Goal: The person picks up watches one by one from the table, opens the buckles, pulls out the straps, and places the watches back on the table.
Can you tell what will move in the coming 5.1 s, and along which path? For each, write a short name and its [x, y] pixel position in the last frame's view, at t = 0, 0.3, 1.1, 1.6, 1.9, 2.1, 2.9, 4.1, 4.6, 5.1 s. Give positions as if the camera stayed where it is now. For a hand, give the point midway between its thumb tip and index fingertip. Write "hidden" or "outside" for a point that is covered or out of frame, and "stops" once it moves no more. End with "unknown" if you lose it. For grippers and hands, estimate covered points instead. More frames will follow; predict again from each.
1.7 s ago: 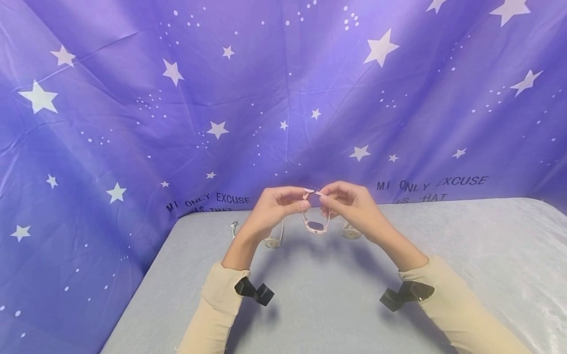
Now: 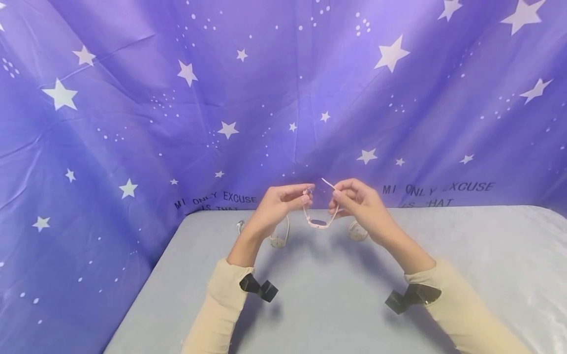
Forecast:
pink wristwatch: [318, 222] [318, 222] [316, 221] [314, 221] [314, 219] [313, 219] [314, 216] [308, 232] [307, 237] [305, 237]
left hand: [315, 193] [315, 194] [311, 190] [310, 191] [306, 191] [304, 190] [303, 189] [304, 210] [304, 217] [301, 217]
right hand: [338, 195] [338, 195] [338, 193] [338, 193] [338, 192] [338, 192] [341, 189] [327, 208] [320, 216] [318, 218]

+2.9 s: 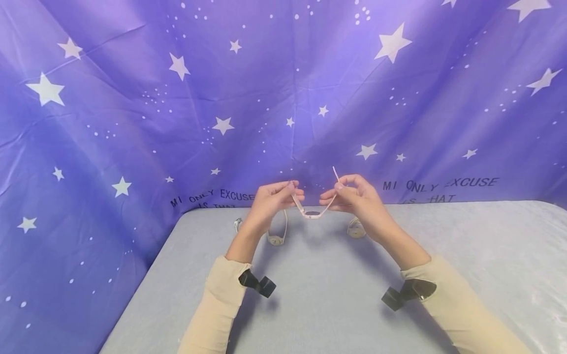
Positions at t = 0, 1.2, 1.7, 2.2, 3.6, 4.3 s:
pink wristwatch: [312, 214] [305, 230] [305, 235] [302, 234] stops
left hand: [301, 186] [302, 208] [302, 215] stops
right hand: [340, 186] [326, 205] [319, 214] stops

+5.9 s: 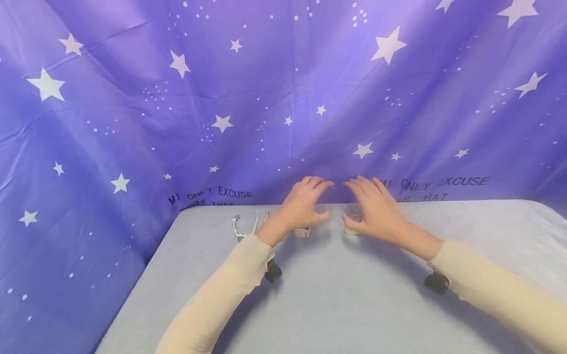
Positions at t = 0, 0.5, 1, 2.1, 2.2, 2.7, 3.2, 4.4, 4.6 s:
beige wristwatch: [351, 225] [351, 225] [351, 225] [354, 221] [354, 221] [353, 221] [351, 221] [331, 194] [330, 195]
left hand: [336, 197] [349, 210] [352, 219] [355, 223] [355, 223] [353, 222] [350, 221] [328, 197] [328, 198]
right hand: [350, 200] [364, 216] [364, 225] [367, 227] [368, 228] [367, 229] [364, 226] [344, 199] [344, 200]

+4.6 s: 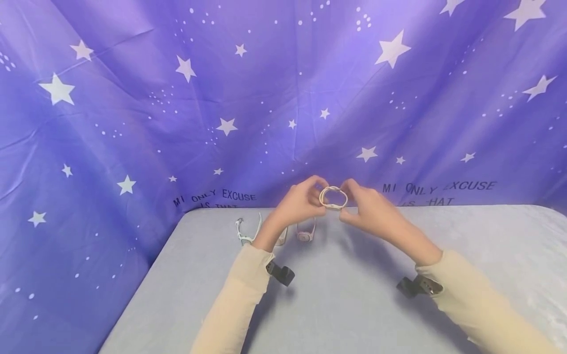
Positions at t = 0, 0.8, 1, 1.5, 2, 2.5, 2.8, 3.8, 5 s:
beige wristwatch: [333, 199] [333, 207] [334, 208] [335, 207] [334, 206] [335, 207] [334, 209] [336, 218] [335, 220]
left hand: [331, 201] [334, 208] [335, 209] [334, 209] [332, 209] [332, 209] [333, 210] [337, 217] [338, 216]

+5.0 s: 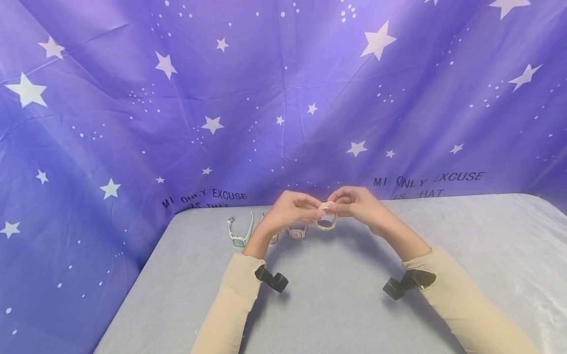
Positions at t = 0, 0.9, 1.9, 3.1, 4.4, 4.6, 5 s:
right hand: [333, 208] [334, 206] [333, 207] [331, 208] [338, 193] [336, 193] [333, 193]

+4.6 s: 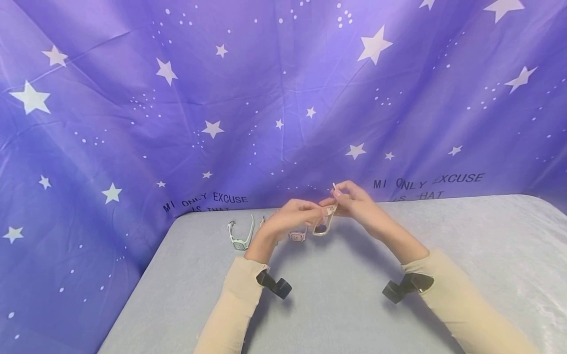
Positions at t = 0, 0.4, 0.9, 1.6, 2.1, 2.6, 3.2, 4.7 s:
left hand: [330, 216] [333, 211] [331, 210] [333, 206] [335, 202] [337, 203] [337, 203] [330, 201]

